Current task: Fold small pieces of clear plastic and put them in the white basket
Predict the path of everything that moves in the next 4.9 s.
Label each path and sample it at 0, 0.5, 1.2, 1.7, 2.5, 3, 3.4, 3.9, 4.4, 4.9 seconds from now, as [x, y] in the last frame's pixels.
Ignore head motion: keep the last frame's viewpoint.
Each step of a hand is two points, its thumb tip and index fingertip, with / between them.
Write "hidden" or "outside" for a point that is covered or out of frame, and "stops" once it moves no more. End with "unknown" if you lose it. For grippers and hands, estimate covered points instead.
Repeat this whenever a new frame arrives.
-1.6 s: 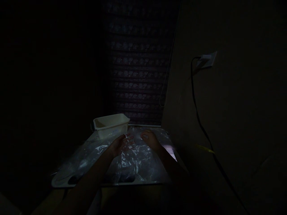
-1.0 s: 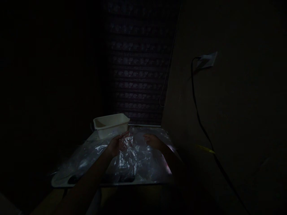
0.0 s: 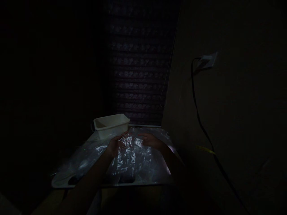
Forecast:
clear plastic piece: [134, 153] [134, 155] [136, 156] [138, 157] [138, 157] [138, 157] [138, 157] [137, 157] stops
left hand: [124, 137]/[128, 131] [126, 138]/[131, 133] [126, 137]/[128, 132] [138, 141]/[137, 140] [137, 141]/[136, 143] [137, 143]/[135, 145] [136, 143]/[134, 144] [127, 144]/[124, 151] [128, 147]/[127, 142] [127, 147]/[127, 145]
right hand: [141, 144]/[138, 137] [140, 136]/[141, 141] [144, 139]/[144, 139] [146, 142]/[145, 137] [147, 139]/[146, 137] [147, 141]/[146, 136] [147, 145]/[144, 137] [146, 142]/[147, 143] [147, 139]/[148, 135] [146, 142]/[146, 138]

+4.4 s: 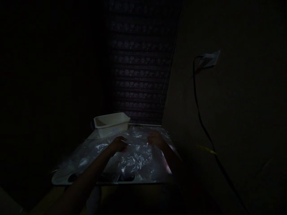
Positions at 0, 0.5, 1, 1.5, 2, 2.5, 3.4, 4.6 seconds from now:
left hand: [128, 145]/[127, 141] [127, 146]/[127, 144] [128, 144]/[129, 142] [130, 146]/[132, 143] [129, 148]/[133, 143] [129, 146]/[132, 144] [124, 148]/[125, 144] [127, 148]/[123, 144]
right hand: [147, 138]/[148, 134] [147, 141]/[146, 137] [147, 139]/[146, 140] [145, 140]/[142, 137] [146, 128]/[141, 131] [140, 133]/[137, 135] unknown

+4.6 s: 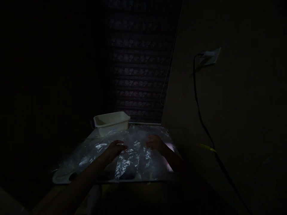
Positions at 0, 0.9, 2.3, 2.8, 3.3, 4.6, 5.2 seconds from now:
left hand: [127, 146]/[123, 143] [127, 145]/[127, 146] [129, 144]/[131, 140] [126, 143]/[127, 142] [129, 147]/[129, 146] [127, 148]/[128, 147] [124, 144]/[125, 143]

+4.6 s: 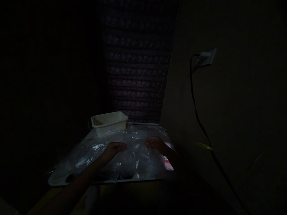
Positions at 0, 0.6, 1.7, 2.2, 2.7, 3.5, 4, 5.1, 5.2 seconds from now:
clear plastic piece: [135, 153] [134, 152] [136, 152] [134, 150] [135, 148] [137, 147] [138, 148] [136, 146] [135, 146]
left hand: [125, 148]/[127, 147] [123, 144]/[124, 143] [127, 148]/[128, 149] [127, 146]/[129, 147] [126, 148]/[126, 149] [127, 146]/[128, 150] [130, 153]/[129, 153] [125, 153]/[123, 146] [123, 150]/[121, 143]

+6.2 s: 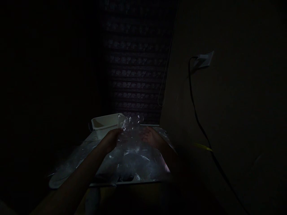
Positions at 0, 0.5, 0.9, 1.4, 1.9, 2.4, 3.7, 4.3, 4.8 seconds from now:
clear plastic piece: [131, 130] [127, 139] [131, 139] [132, 140] [133, 141] [131, 141] [132, 140] [130, 146] [117, 139]
left hand: [124, 131]/[128, 130] [123, 134]/[126, 135] [125, 139]/[125, 139] [124, 141]/[126, 138] [122, 140]/[124, 139] [124, 134]/[126, 133] [128, 136]/[128, 138] [131, 137]/[131, 140] [118, 130]/[118, 132]
right hand: [147, 128]/[143, 129] [138, 138]/[138, 138] [140, 137]/[140, 138] [142, 138]/[141, 137] [143, 138]/[142, 137] [140, 138]/[140, 134] [138, 134]/[138, 138] [131, 144]/[135, 147] [135, 148]/[135, 150]

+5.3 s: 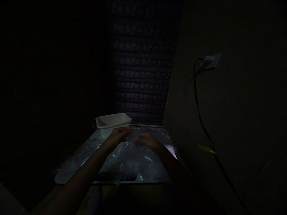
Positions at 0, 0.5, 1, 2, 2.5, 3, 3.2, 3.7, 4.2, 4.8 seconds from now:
clear plastic piece: [132, 137] [133, 144] [134, 139] [136, 136] [138, 132] [140, 132] [140, 132] [137, 132] [135, 126] [137, 131]
left hand: [132, 131]/[134, 132] [132, 136]/[131, 140] [131, 138]/[133, 136] [132, 133]/[132, 135] [133, 129]/[134, 136] [136, 130]/[137, 138] [135, 130]/[136, 139] [140, 133]/[141, 130] [136, 132]/[137, 131] [139, 132]/[138, 131]
right hand: [134, 140]/[137, 143] [139, 137]/[140, 140] [141, 137]/[140, 135] [142, 129]/[142, 135] [144, 126]/[141, 132] [147, 125]/[144, 132] [147, 124]/[145, 131] [143, 124]/[143, 131] [141, 127]/[140, 127] [142, 124]/[142, 130]

